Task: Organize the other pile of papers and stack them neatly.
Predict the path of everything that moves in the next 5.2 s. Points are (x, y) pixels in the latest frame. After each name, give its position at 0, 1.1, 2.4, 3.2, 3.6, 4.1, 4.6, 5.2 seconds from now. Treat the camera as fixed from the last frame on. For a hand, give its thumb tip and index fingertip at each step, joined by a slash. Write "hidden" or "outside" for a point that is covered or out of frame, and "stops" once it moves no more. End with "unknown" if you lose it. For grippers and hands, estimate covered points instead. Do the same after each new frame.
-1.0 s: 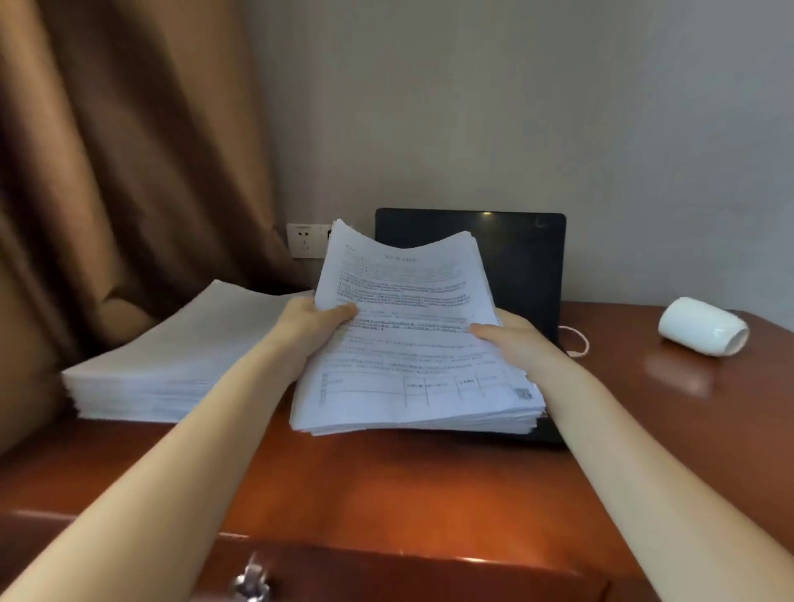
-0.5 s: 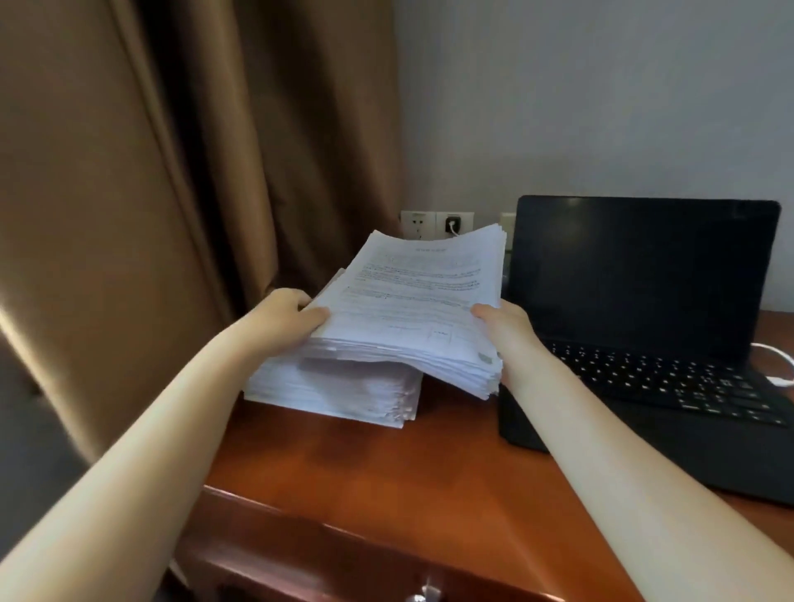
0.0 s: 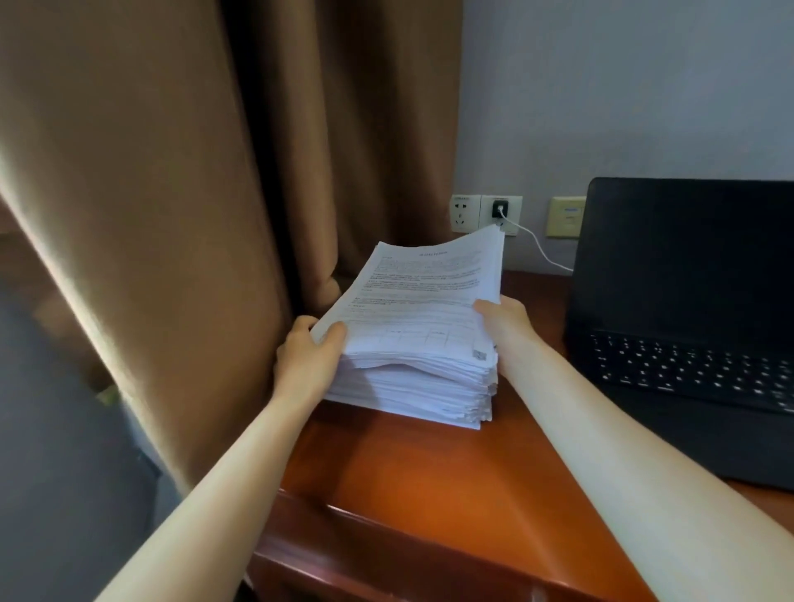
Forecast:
sheaf of printed papers: (419, 304) (398, 320) (459, 323) hidden hidden hidden hidden hidden
left hand: (338, 320)/(331, 324) (313, 329)/(314, 329) outside outside outside outside outside outside
right hand: (476, 310)/(469, 296) (467, 339)/(466, 326) outside outside outside outside outside outside

